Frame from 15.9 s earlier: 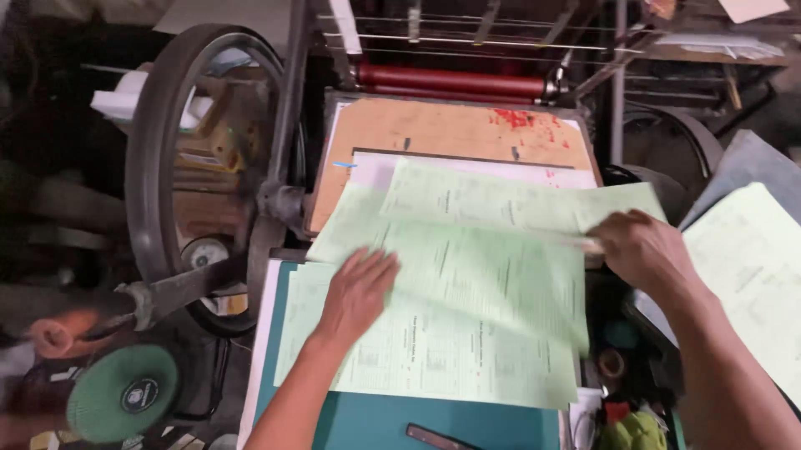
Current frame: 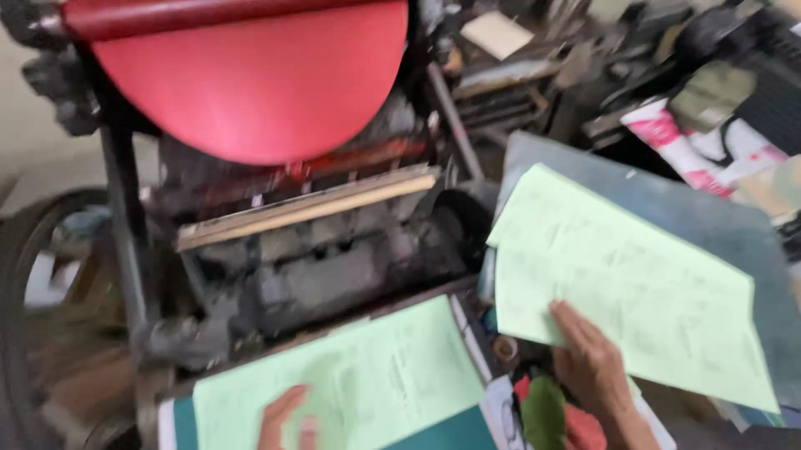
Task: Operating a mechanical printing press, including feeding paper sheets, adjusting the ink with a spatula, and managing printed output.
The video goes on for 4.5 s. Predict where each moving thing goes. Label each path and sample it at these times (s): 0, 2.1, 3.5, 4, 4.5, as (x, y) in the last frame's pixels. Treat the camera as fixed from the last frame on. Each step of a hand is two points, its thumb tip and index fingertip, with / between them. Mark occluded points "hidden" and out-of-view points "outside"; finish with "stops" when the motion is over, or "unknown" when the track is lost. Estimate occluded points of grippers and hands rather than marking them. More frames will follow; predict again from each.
metal lever with orange handle: hidden (6, 301) outside stops
light green form sheet: (632, 319) hidden outside stops
light green form sheet: hidden (617, 296) (325, 243) (321, 256) (317, 269)
left hand: (308, 419)/(300, 397) (14, 290)/(14, 299) outside (409, 359)/(408, 338) (324, 333)/(305, 299)
right hand: (564, 340)/(557, 303) (654, 357)/(640, 344) (464, 293)/(465, 268) unknown

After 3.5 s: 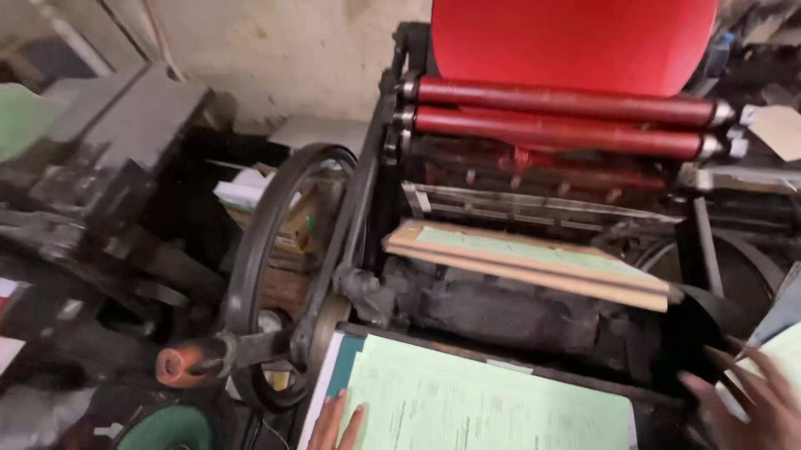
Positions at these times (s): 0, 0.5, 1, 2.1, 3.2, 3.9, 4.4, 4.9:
light green form sheet: (526, 256) (517, 266) (508, 275) (481, 426) (473, 439) hidden hidden hidden
light green form sheet: hidden hidden (683, 412) hidden (503, 338) (480, 420) stops
light green form sheet: hidden hidden hidden outside (564, 311) hidden hidden (511, 284)
light green form sheet: hidden hidden hidden hidden hidden (792, 388) outside (659, 370)
left hand: (357, 435)/(358, 408) (577, 414)/(583, 393) (503, 338)/(502, 299) (436, 431)/(431, 399) (431, 354)/(446, 335) outside/(401, 438) outside (477, 338)/(467, 298)

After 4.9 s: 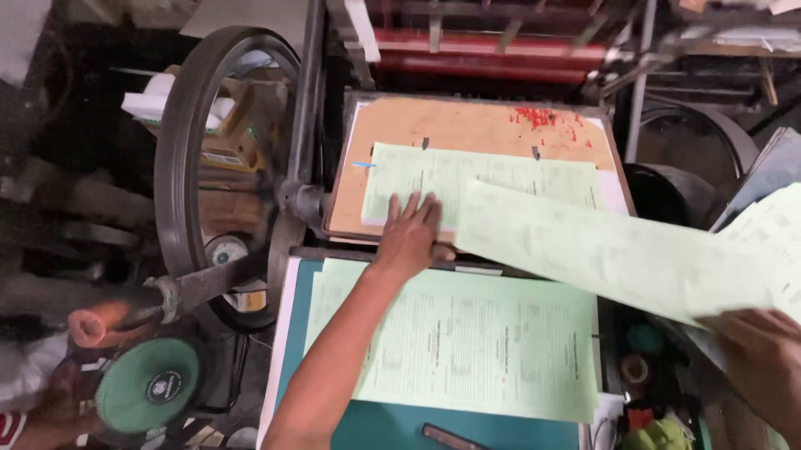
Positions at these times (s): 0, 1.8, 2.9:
light green form sheet: (482, 188) (447, 347) hidden
light green form sheet: (626, 256) (472, 175) (440, 343)
left hand: (449, 249)/(436, 209) (464, 254)/(453, 199) (391, 395)/(380, 356)

